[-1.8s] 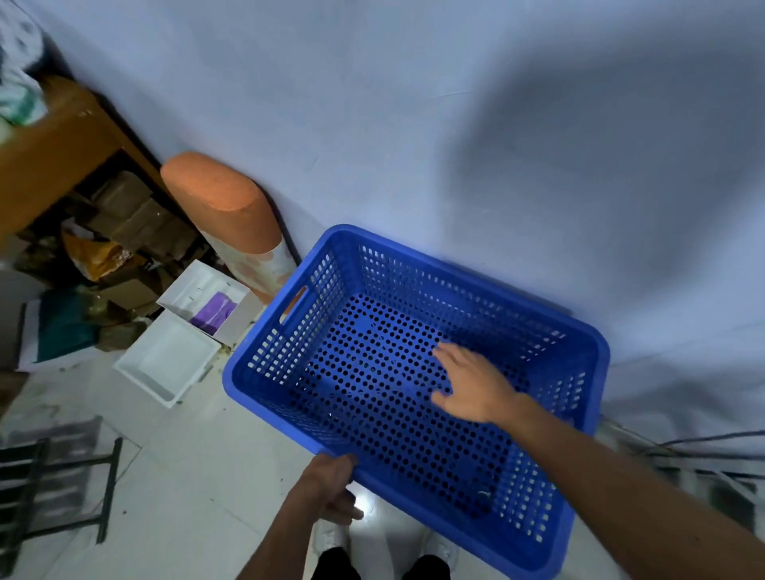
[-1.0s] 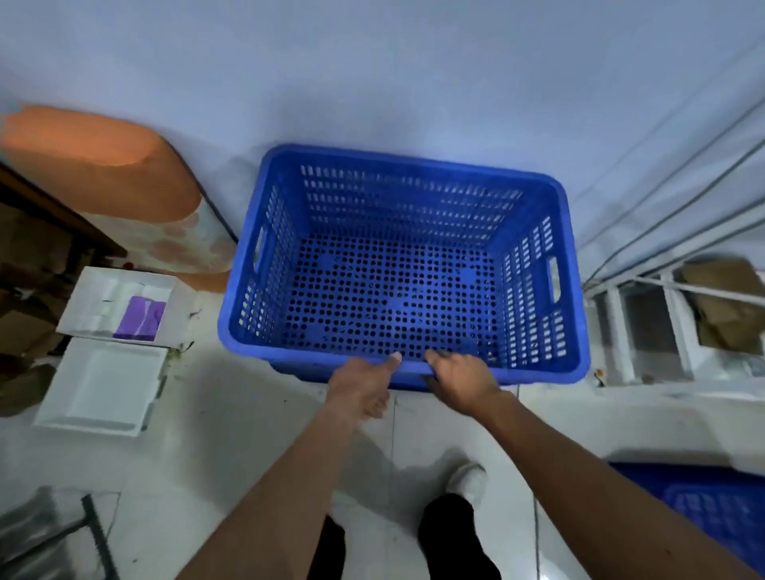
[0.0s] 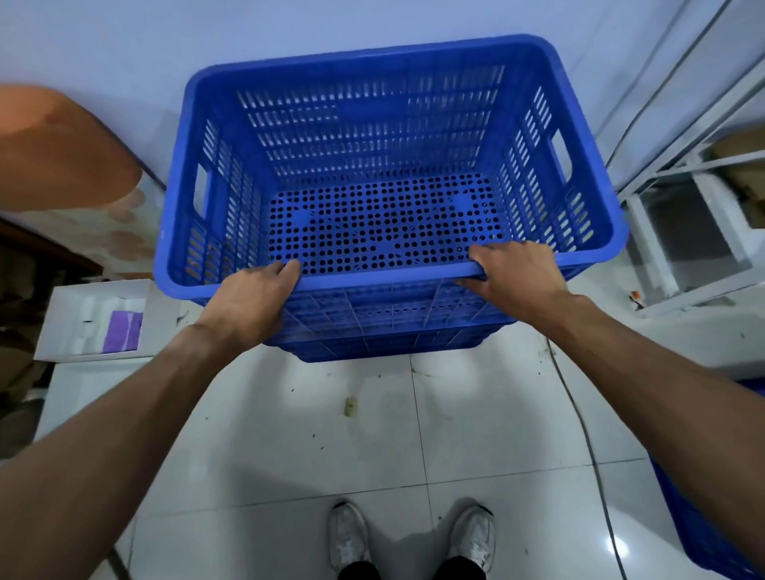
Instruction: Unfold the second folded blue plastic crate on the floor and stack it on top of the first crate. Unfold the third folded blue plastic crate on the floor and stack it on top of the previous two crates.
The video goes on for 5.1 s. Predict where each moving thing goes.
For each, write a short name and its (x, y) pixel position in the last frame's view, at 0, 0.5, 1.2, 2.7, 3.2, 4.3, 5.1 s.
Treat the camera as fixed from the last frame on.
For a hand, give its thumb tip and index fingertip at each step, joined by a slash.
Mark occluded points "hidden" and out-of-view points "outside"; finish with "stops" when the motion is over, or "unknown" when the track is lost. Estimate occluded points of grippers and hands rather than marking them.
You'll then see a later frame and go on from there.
left hand: (280, 303)/(290, 284) (286, 297)/(274, 290) (272, 329)/(268, 297) (334, 345)/(285, 260) (364, 434)/(311, 261) unknown
right hand: (456, 271)/(480, 264) (454, 280)/(479, 275) (464, 287)/(486, 269) (461, 280)/(476, 248) (645, 479)/(652, 398) unknown

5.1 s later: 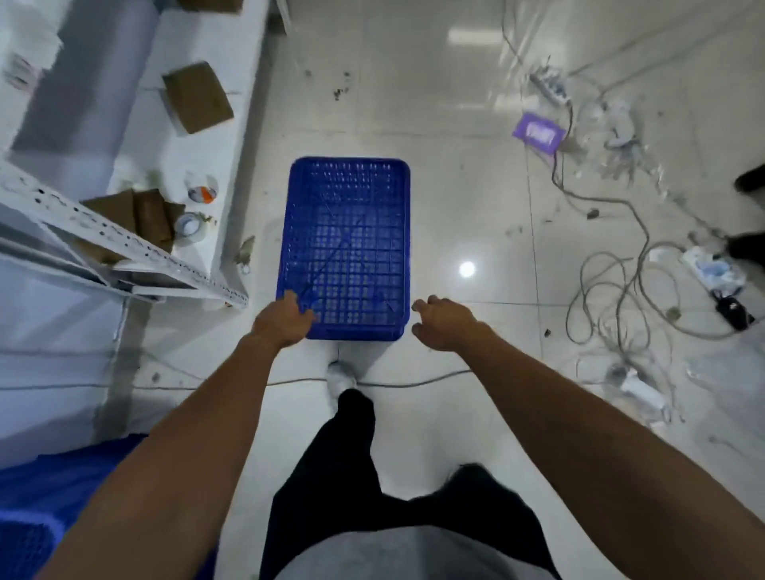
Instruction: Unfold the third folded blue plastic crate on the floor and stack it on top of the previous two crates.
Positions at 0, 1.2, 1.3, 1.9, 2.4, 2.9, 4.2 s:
blue perforated plastic crate: (347, 249) (348, 253) (348, 253) (367, 255) (434, 257) (437, 256) (429, 237)
left hand: (312, 313)/(294, 307) (297, 279)/(282, 275) (299, 283)/(283, 278) (320, 281)/(313, 284) (383, 283)/(378, 274) (386, 274)/(377, 265) (447, 228)/(437, 234)
right hand: (415, 326)/(418, 308) (393, 269)/(402, 265) (395, 266)/(406, 263) (424, 274)/(434, 270) (496, 282)/(504, 280) (500, 273)/(506, 274) (449, 238)/(463, 244)

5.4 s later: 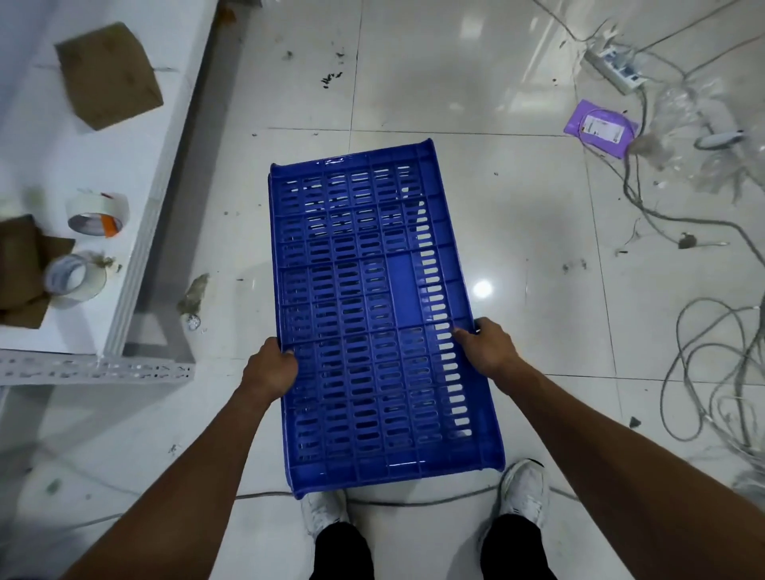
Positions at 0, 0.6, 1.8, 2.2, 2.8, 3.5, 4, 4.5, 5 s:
blue perforated plastic crate: (377, 317) (435, 300) (479, 311) (431, 316) (422, 315) (457, 343) (512, 520) hidden hidden
left hand: (292, 352)/(294, 351) (361, 356)/(364, 359) (424, 316)/(409, 334) (360, 331)/(347, 333) (333, 330)/(323, 328) (328, 346)/(328, 340) outside unknown
right hand: (454, 326)/(467, 326) (502, 298)/(510, 310) (410, 359)/(425, 342) (476, 338)/(495, 327) (520, 285)/(532, 278) (573, 287)/(569, 296) (714, 266)/(717, 281) unknown

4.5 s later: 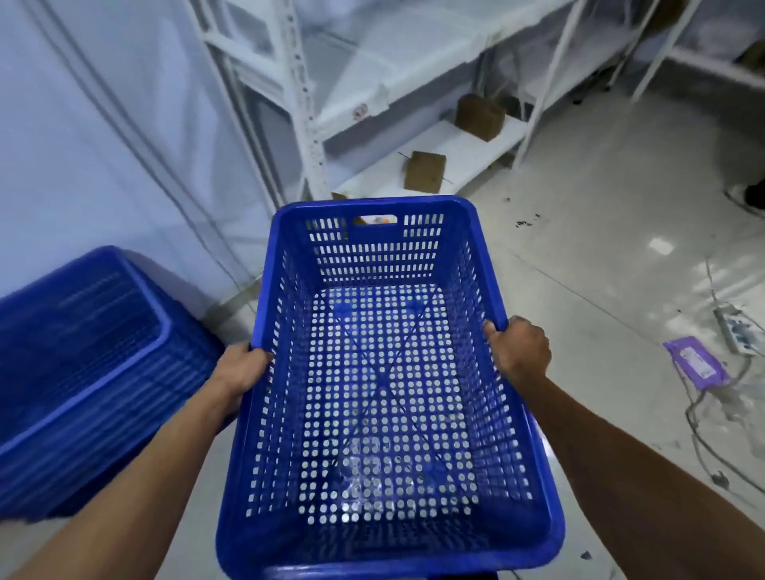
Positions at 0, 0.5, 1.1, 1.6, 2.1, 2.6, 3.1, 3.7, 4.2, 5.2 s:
blue perforated plastic crate: (382, 383) (200, 412) (66, 357) outside outside outside outside outside outside outside
left hand: (270, 360)/(275, 360) (0, 448)/(7, 462) outside outside outside outside outside outside outside outside
right hand: (489, 320)/(504, 335) (295, 280)/(327, 291) (81, 208)/(123, 213) outside outside outside outside outside outside outside

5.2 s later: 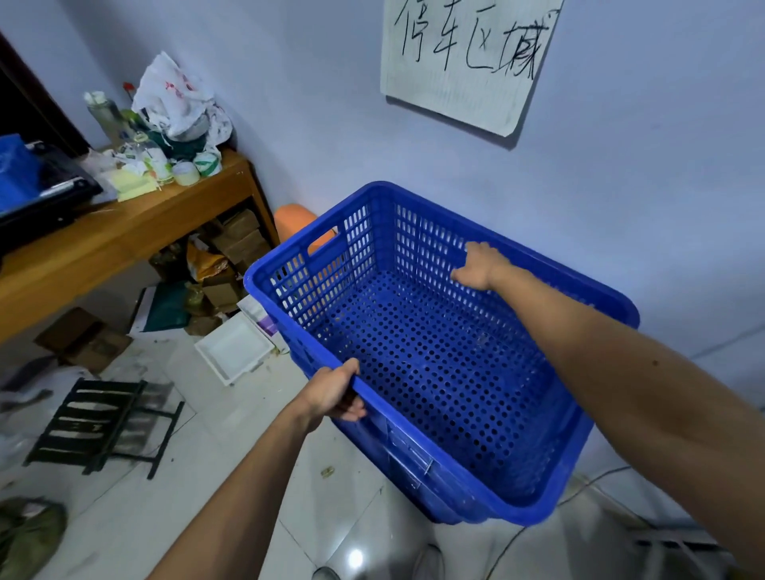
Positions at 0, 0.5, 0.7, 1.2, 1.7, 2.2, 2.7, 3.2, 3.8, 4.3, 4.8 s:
blue perforated plastic crate: (436, 347) (410, 345) (385, 340) (374, 336) (395, 339) (387, 339) (385, 335) (389, 331) (392, 328) (394, 325) (377, 330)
left hand: (357, 370)/(364, 400) (361, 361)/(362, 398) (363, 360)/(361, 397) (353, 382)/(331, 423) (311, 351)/(315, 335) (315, 343)/(311, 336) (312, 337)/(310, 329) (311, 332)/(320, 321) (303, 339)/(318, 321) (308, 344)/(322, 303) (306, 368)/(324, 301)
right hand: (452, 273)/(472, 243) (357, 359)/(372, 372) (348, 377)/(354, 383) (419, 440)/(418, 435) (430, 440)/(441, 421) (429, 449)/(462, 460) (435, 445)/(475, 448) (438, 440)/(474, 447) (439, 437)/(472, 446) (440, 437)/(474, 443) (423, 463)/(474, 448)

